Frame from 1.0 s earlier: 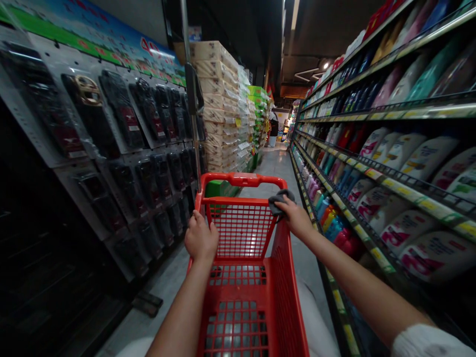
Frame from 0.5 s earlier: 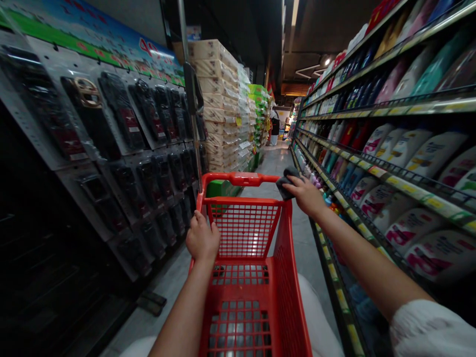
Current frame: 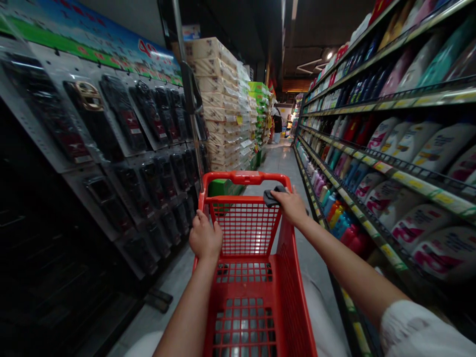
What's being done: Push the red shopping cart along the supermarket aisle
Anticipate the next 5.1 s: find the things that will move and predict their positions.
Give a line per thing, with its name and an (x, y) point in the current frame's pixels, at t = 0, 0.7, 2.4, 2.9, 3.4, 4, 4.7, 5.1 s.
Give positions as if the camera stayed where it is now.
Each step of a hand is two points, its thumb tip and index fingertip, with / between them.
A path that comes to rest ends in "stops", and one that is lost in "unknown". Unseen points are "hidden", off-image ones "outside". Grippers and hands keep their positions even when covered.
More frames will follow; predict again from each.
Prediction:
red plastic shopping cart: (247, 270) (244, 272) (244, 269) (249, 269) (248, 272) (244, 281) (244, 285) (244, 285)
dark gray cleaning cloth: (274, 196) (241, 198) (204, 233) (205, 270) (204, 228) (201, 228) (203, 261) (203, 257)
left hand: (215, 222)/(198, 211) (204, 224)/(191, 213) (190, 225)/(186, 212) (200, 224)/(196, 214) stops
right hand: (281, 201)/(271, 191) (244, 201)/(236, 194) (202, 234)/(199, 227) (208, 256)/(204, 254) (201, 236)/(201, 221) (200, 235)/(199, 221) (197, 261)/(200, 247) (200, 260)/(202, 246)

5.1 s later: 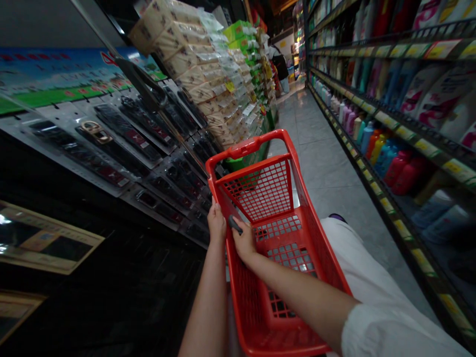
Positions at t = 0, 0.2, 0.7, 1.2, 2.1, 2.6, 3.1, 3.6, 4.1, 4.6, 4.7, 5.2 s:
dark gray cleaning cloth: (236, 225) (235, 217) (237, 211) (238, 222) (240, 220) (231, 207) (239, 219) (246, 231) (224, 201) (218, 201) (219, 208) (235, 274)
left hand: (218, 201)/(218, 195) (217, 201)/(217, 195) (218, 202)/(217, 195) (218, 202)/(219, 195) (218, 203)/(218, 196) (218, 203)/(218, 196) (219, 202)/(220, 196) (218, 203)/(218, 196) (212, 204)/(218, 197) (206, 217)/(218, 205) (204, 219)/(217, 205) (202, 222)/(216, 208)
right hand: (234, 228)/(233, 218) (234, 222)/(231, 212) (234, 219)/(230, 204) (236, 219)/(239, 212) (245, 230)/(240, 218) (234, 218)/(228, 203) unknown

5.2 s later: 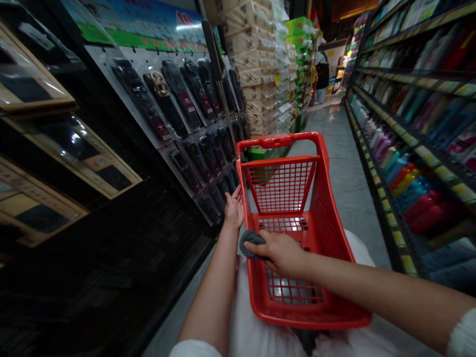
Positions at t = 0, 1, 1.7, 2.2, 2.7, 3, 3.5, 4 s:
red plastic shopping cart: (292, 230) hidden hidden (286, 227) (286, 227) (285, 225) (286, 222) (289, 227)
dark gray cleaning cloth: (252, 244) (253, 229) (253, 207) (257, 206) (289, 215) (288, 214) (263, 216) (265, 233)
right hand: (262, 260)/(243, 247) (254, 241)/(249, 219) (254, 212)/(252, 197) (257, 211)/(257, 198) (289, 214)/(285, 214) (286, 219)/(285, 215) (258, 219)/(254, 220) (265, 239)/(264, 241)

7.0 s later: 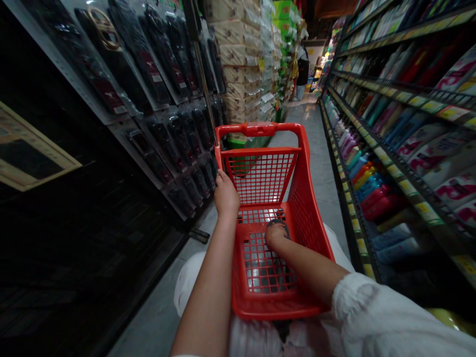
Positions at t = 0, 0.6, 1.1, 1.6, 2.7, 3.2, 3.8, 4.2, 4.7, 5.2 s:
red plastic shopping cart: (269, 222) (268, 221) (267, 223) (265, 222) (264, 219) (262, 217) (261, 216) (261, 215) (263, 216) (264, 218)
dark gray cleaning cloth: (277, 228) (267, 240) (258, 221) (277, 170) (282, 166) (247, 174) (279, 176) (281, 166) (275, 182) (244, 178)
right hand: (270, 234)/(273, 224) (264, 255)/(262, 231) (257, 227)/(251, 223) (273, 178)/(281, 165) (278, 177)/(281, 161) (246, 182)/(237, 177) (275, 188)/(279, 172) (275, 178)/(281, 162) (269, 188)/(277, 177) (245, 191)/(240, 173)

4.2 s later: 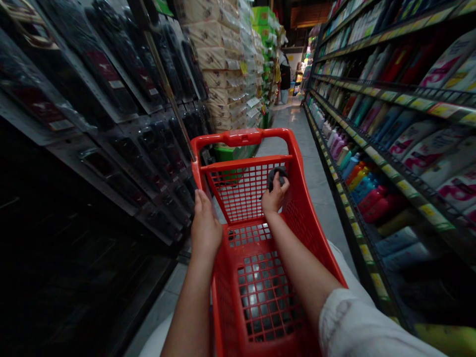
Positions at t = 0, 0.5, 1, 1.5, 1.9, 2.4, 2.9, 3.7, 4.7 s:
dark gray cleaning cloth: (276, 178) (271, 196) (235, 196) (229, 205) (228, 209) (249, 226) (247, 228) (275, 223) (256, 197)
right hand: (271, 192)/(276, 173) (265, 203)/(273, 190) (237, 211)/(229, 191) (234, 218)/(222, 204) (227, 221)/(222, 219) (247, 234)/(245, 235) (244, 229)/(240, 229) (273, 215)/(272, 209) (251, 209)/(252, 190)

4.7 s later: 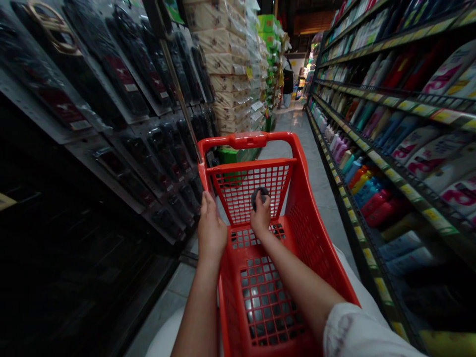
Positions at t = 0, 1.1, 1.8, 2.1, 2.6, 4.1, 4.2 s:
dark gray cleaning cloth: (260, 197) (276, 217) (266, 223) (257, 225) (234, 232) (254, 245) (257, 245)
left hand: (216, 216)/(208, 189) (216, 218)/(208, 191) (216, 217)/(207, 190) (216, 215)/(206, 189) (217, 212)/(210, 188) (219, 206)/(214, 185) (218, 206)/(214, 185)
right hand: (255, 209)/(256, 190) (277, 229)/(274, 213) (267, 226)/(263, 224) (257, 230)/(253, 229) (229, 238)/(228, 239) (255, 258)/(250, 254) (257, 262)/(252, 255)

